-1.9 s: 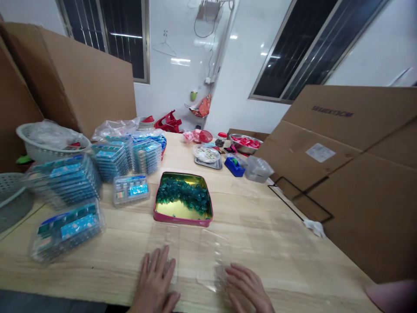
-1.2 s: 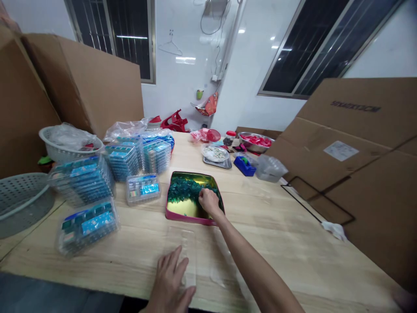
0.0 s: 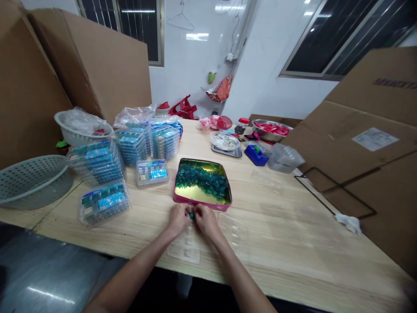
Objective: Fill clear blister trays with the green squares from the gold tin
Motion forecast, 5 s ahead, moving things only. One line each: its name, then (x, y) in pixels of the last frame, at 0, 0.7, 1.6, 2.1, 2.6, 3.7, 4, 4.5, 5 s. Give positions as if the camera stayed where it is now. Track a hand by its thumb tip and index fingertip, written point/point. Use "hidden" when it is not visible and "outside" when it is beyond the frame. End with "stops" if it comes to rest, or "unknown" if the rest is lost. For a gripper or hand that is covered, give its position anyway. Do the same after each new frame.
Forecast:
green square: hidden hidden hidden hidden (197, 207) (194, 223) (194, 224) (191, 223) (191, 222)
left hand: (186, 215)/(191, 214) (191, 215)/(192, 218) (196, 215)/(198, 217) (193, 213)/(194, 215) (197, 212)/(197, 211) (195, 222)/(192, 218) (194, 223)/(192, 219) (186, 222)/(190, 222) (185, 220)/(191, 224)
right hand: (198, 213)/(193, 214) (214, 192)/(208, 190) (213, 192)/(208, 192) (208, 193)/(205, 193) (199, 211)/(198, 210) (197, 226)/(195, 217) (197, 224)/(199, 220) (198, 224)/(194, 224) (208, 187)/(203, 187)

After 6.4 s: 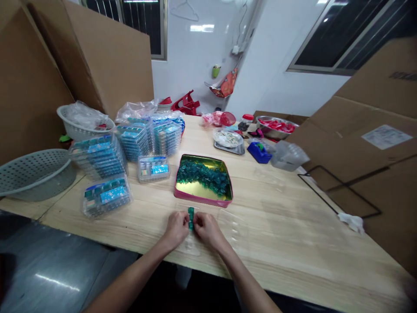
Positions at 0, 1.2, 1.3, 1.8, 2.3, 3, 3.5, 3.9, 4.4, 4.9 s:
green square: hidden (196, 210) (195, 215) (194, 217) (191, 224) (192, 227) (192, 227) (190, 233) (190, 236) (190, 239)
left hand: (184, 224)/(190, 225) (195, 209)/(193, 206) (195, 212)/(194, 208) (195, 214)/(189, 216) (182, 213)/(182, 213) (192, 227)/(188, 226) (189, 226)/(190, 227) (184, 231)/(187, 235) (186, 232)/(190, 231) (177, 204)/(188, 208)
right hand: (197, 226)/(193, 227) (200, 211)/(202, 209) (198, 216)/(201, 214) (195, 218)/(200, 217) (198, 224)/(201, 218) (194, 220)/(198, 217) (196, 227)/(200, 220) (195, 232)/(195, 229) (194, 231)/(189, 235) (193, 229)/(190, 230)

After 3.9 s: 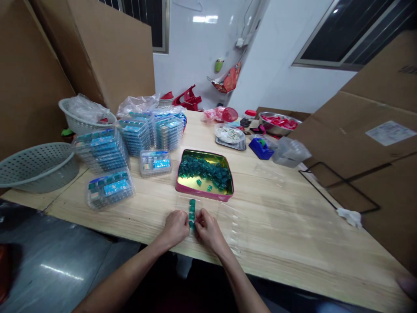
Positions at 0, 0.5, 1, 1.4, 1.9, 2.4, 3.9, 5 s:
clear blister tray: (186, 222) (186, 222) (186, 222) (186, 222) (186, 222) (186, 222) (180, 235) (157, 161)
green square: (192, 209) (192, 209) (192, 209) (192, 209) (192, 209) (192, 209) (192, 223) hidden
green square: (192, 216) (192, 216) (192, 216) (192, 216) (192, 216) (192, 216) (188, 230) hidden
green square: (192, 224) (192, 226) (193, 228) (193, 228) (193, 228) (193, 228) (184, 238) hidden
green square: hidden hidden (181, 216) (190, 221) (194, 223) (195, 234) (181, 246) hidden
left hand: (186, 223)/(189, 226) (188, 224)/(192, 223) (180, 195)/(191, 200) (187, 202)/(194, 200) (194, 228)/(190, 224) (194, 234)/(193, 228) (176, 263)/(177, 263) (144, 157)/(143, 159)
right hand: (197, 224)/(197, 220) (196, 222)/(191, 226) (195, 220)/(192, 221) (191, 224)/(185, 221) (195, 228)/(200, 223) (196, 233)/(201, 230) (200, 228)/(189, 220) (169, 154)/(169, 154)

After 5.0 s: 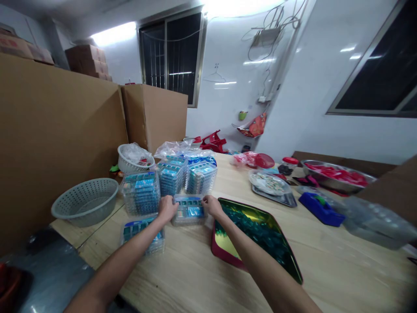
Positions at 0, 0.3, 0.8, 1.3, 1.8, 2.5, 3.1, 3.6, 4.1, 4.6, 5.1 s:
clear blister tray: (190, 209) (190, 206) (153, 222) (141, 233) (145, 234) stops
blister pack with blue card: (190, 210) (190, 209) (153, 225) (142, 236) stops
green square: hidden hidden hidden hidden hidden hidden (252, 298) (246, 300) (241, 303) stops
green square: hidden hidden hidden hidden hidden hidden (247, 252) (247, 252) (241, 251) (247, 293) (252, 312)
left hand: (177, 203)/(176, 205) (176, 203)/(176, 203) (135, 217)/(132, 212) (139, 237)/(128, 221) outside outside (254, 306)/(245, 295) (233, 298)/(240, 303) (234, 284)/(239, 291) (245, 294)/(245, 293) outside
right hand: (203, 202)/(203, 203) (202, 198)/(203, 200) (169, 213)/(173, 215) (181, 236)/(182, 236) (264, 255)/(264, 259) (268, 259)/(258, 254) (255, 303)/(251, 296) (245, 302)/(245, 309) (246, 249)/(241, 247) (244, 298)/(245, 296) outside/(251, 310)

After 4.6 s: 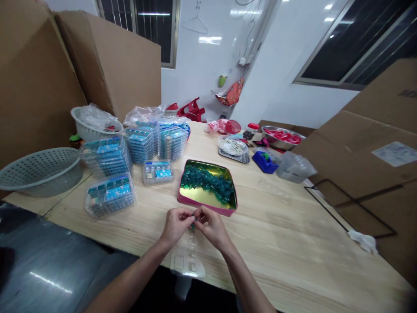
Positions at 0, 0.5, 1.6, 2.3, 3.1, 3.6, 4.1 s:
green square: (195, 217) (196, 226) (195, 229) (190, 227) stops
green square: hidden hidden hidden hidden hidden (201, 214) (199, 226)
left hand: (195, 218)/(196, 218) (197, 231)/(194, 228) (194, 227)/(193, 224) (191, 227)/(194, 230) (195, 226)/(197, 229) (201, 217)/(199, 219) (199, 228)/(196, 226)
right hand: (194, 221)/(195, 220) (190, 232)/(197, 226) (197, 229)/(198, 225) (210, 219)/(205, 222) (222, 201)/(218, 198) (202, 217)/(206, 213) (203, 228)/(200, 223)

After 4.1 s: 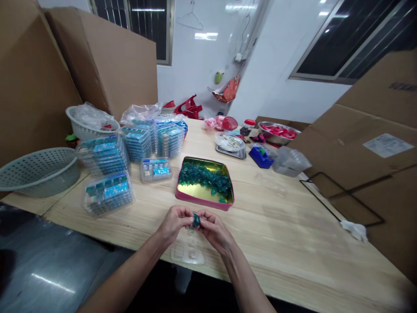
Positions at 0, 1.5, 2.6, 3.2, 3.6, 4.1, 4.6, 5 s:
green square: (196, 220) (189, 229) stops
green square: hidden hidden hidden hidden hidden (189, 210) (192, 215) (192, 225)
left hand: (196, 221)/(194, 220) (189, 231)/(190, 233) (189, 236)/(185, 230) (184, 239)/(189, 243) (188, 231)/(189, 234) (192, 213)/(189, 210) (192, 219)/(190, 218) (193, 227)/(190, 223)
right hand: (200, 221)/(197, 217) (194, 182)/(188, 181) (187, 236)/(192, 233) (197, 205)/(193, 209) (194, 184)/(190, 182) (190, 214)/(193, 209) (193, 221)/(197, 218) (196, 229)/(196, 222)

